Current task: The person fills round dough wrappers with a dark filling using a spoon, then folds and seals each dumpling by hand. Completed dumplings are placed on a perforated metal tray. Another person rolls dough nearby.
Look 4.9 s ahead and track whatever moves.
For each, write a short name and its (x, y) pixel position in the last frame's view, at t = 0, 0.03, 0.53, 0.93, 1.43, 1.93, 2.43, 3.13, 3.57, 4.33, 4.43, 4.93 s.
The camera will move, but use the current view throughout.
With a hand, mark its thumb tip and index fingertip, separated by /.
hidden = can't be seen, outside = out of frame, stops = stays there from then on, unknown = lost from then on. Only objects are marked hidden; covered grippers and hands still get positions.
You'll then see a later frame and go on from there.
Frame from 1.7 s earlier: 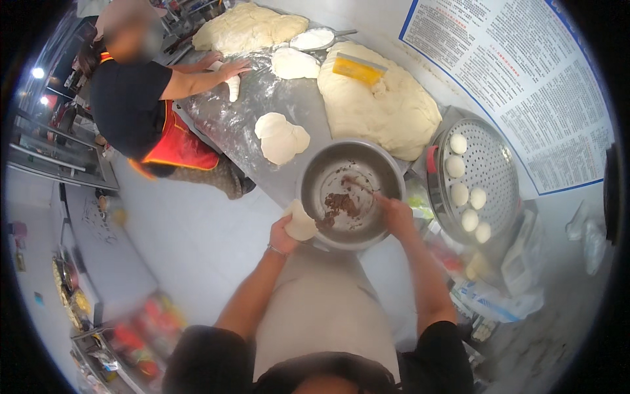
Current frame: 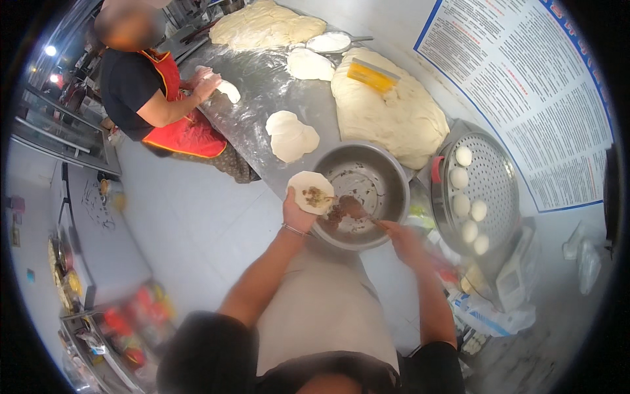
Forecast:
round dough wrapper / filled dumpling: (311, 192) (309, 193) (301, 222) stops
wooden spoon: (362, 214) (364, 211) (347, 215) (347, 205) (350, 221) (373, 195) (383, 183) (370, 192) (365, 197) (348, 235) (351, 232) (375, 221)
left hand: (294, 186)/(312, 178) (291, 186)/(309, 178) (286, 212)/(302, 204) (289, 210)/(305, 204) stops
right hand: (387, 231)/(380, 222) (390, 229)/(384, 220) (373, 222)/(361, 214) (371, 217)/(361, 208) (380, 240)/(371, 225) (392, 225)/(387, 213) (392, 214)/(387, 199) (387, 218)/(382, 203) (388, 216)/(379, 203) (367, 253)/(369, 248) (369, 249)/(371, 244) (382, 243)/(383, 237)

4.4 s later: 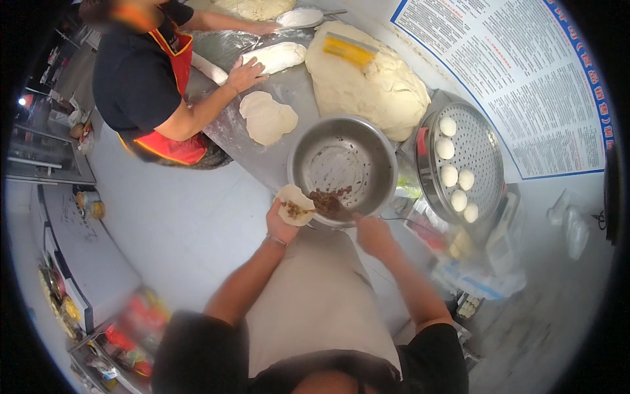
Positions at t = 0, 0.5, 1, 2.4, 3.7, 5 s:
round dough wrapper / filled dumpling: (295, 206) (295, 206) (295, 206) (292, 203) (281, 190) (288, 202)
wooden spoon: (343, 211) (366, 198) (365, 196) (328, 192) (327, 183) (336, 205)
left hand: (279, 198)/(293, 189) (279, 198)/(293, 188) (279, 197)/(293, 188) (276, 195)/(290, 186) (266, 183)/(280, 173) (272, 194)/(289, 186)
right hand: (363, 227)/(365, 221) (375, 220)/(376, 213) (371, 220)/(372, 211) (355, 205)/(343, 191) (355, 214)/(345, 203) (366, 216)/(352, 203)

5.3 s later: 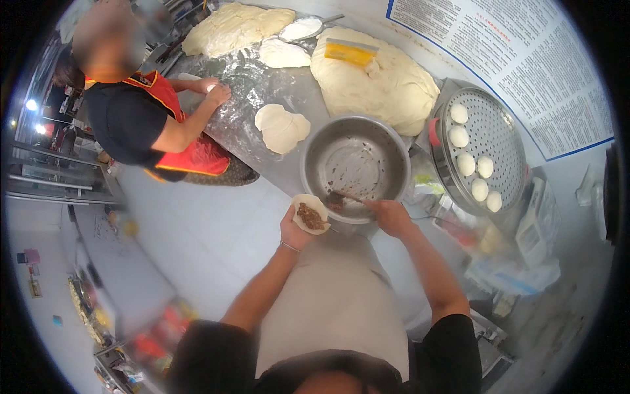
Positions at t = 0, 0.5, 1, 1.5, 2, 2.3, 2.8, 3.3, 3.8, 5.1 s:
round dough wrapper / filled dumpling: (311, 214) (310, 213) (309, 200) (293, 198) (300, 209) (301, 210) (300, 209) (317, 199) (311, 194) (349, 209)
wooden spoon: (348, 198) (338, 203) (324, 204) (352, 183) (339, 207) (353, 202) (350, 188) (341, 196) (373, 189) (366, 176)
left hand: (293, 206)/(311, 197) (292, 204)/(310, 197) (291, 194)/(308, 185) (275, 192)/(292, 182) (286, 201)/(302, 193) (286, 202)/(302, 194) (284, 200)/(301, 192) (300, 184)/(321, 178) (294, 180)/(317, 174) (334, 186)/(354, 188)
right hand: (381, 213)/(367, 202) (363, 221)/(355, 214) (366, 230)/(353, 216) (376, 206)/(367, 192) (370, 222)/(359, 214) (374, 217)/(365, 210) (379, 206)/(368, 200) (386, 218)/(375, 207) (399, 217)/(392, 204) (370, 209)/(370, 201)

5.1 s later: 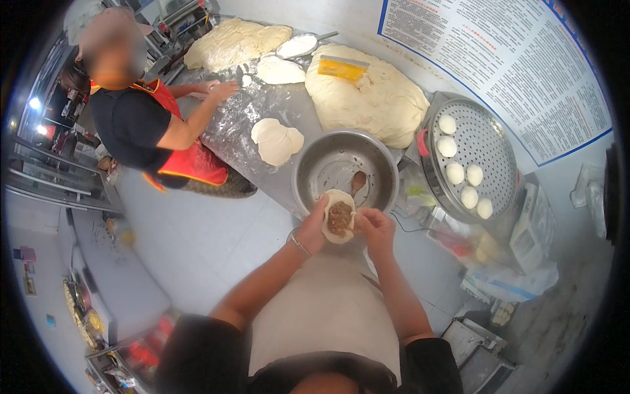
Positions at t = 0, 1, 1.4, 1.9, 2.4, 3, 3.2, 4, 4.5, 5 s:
round dough wrapper / filled dumpling: (339, 217) (337, 227) (330, 218) (327, 225) (324, 218) (326, 221) (329, 224) (330, 224) (330, 219) (325, 217)
left hand: (324, 195)/(344, 197) (338, 211)/(350, 212) (321, 204)/(337, 200) (329, 211)/(342, 212) (315, 208)/(328, 203) (313, 205)/(333, 209) (316, 203)/(335, 209) (332, 217)/(341, 207) (331, 213)/(336, 204) (314, 203)/(330, 200)
right hand: (359, 217)/(359, 209) (353, 220)/(353, 212) (348, 217)/(350, 210) (340, 226)/(339, 215) (339, 222)/(341, 217) (335, 224)/(334, 215) (338, 223)/(336, 216) (339, 221)/(339, 215) (341, 215)/(340, 213) (338, 216)/(336, 211)

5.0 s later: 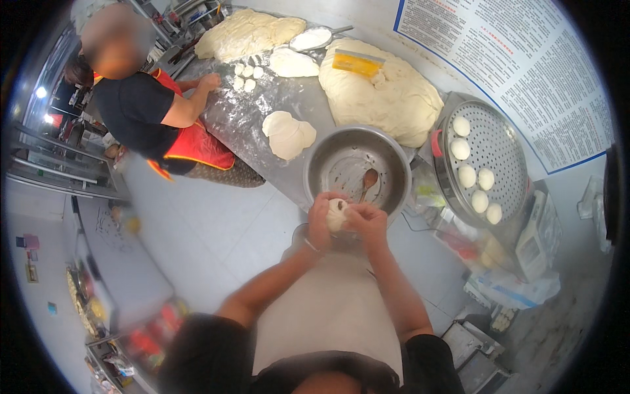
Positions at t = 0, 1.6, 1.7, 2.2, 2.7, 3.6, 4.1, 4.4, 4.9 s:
round dough wrapper / filled dumpling: (337, 215) (361, 188) (363, 190) (413, 174) (491, 150) (479, 150) stops
left hand: (326, 201)/(342, 198) (366, 165)/(375, 181) (368, 168)/(376, 184) (407, 168)/(409, 161) (419, 179)/(411, 156) (387, 187)/(382, 171) (379, 188)/(372, 173) (363, 184)/(357, 169) (300, 173)/(293, 168)
right hand: (349, 214)/(348, 209) (370, 202)/(375, 192) (371, 202)/(375, 193) (409, 187)/(414, 175) (489, 146)/(485, 144) (480, 167)/(484, 152) (478, 186)/(482, 171) (478, 190)/(485, 172) (469, 179)/(472, 170)

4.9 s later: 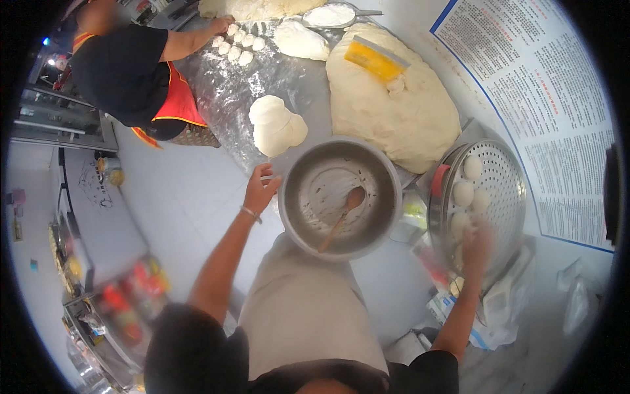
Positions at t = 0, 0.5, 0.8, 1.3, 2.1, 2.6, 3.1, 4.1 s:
wooden spoon: (345, 212) (352, 212) (322, 205) (149, 228) (87, 162) (97, 88) (115, 60) (151, 52)
large steel mixing bowl: (340, 198) (347, 203) (299, 198) (164, 229) (111, 174) (101, 131) (116, 95) (153, 39)
left hand: (280, 178)/(274, 168) (317, 187)/(305, 178) (264, 207)/(265, 203) (171, 262)/(175, 263) (117, 205)/(121, 207) (87, 154)/(90, 157) (87, 110)/(91, 115) (107, 121)/(112, 124)
right hand: (462, 228)/(469, 220) (350, 233)/(359, 235) (350, 238)/(358, 236) (170, 221)/(173, 217) (97, 157)/(101, 158) (100, 104)/(104, 98) (113, 79)/(116, 79) (153, 53)/(155, 56)

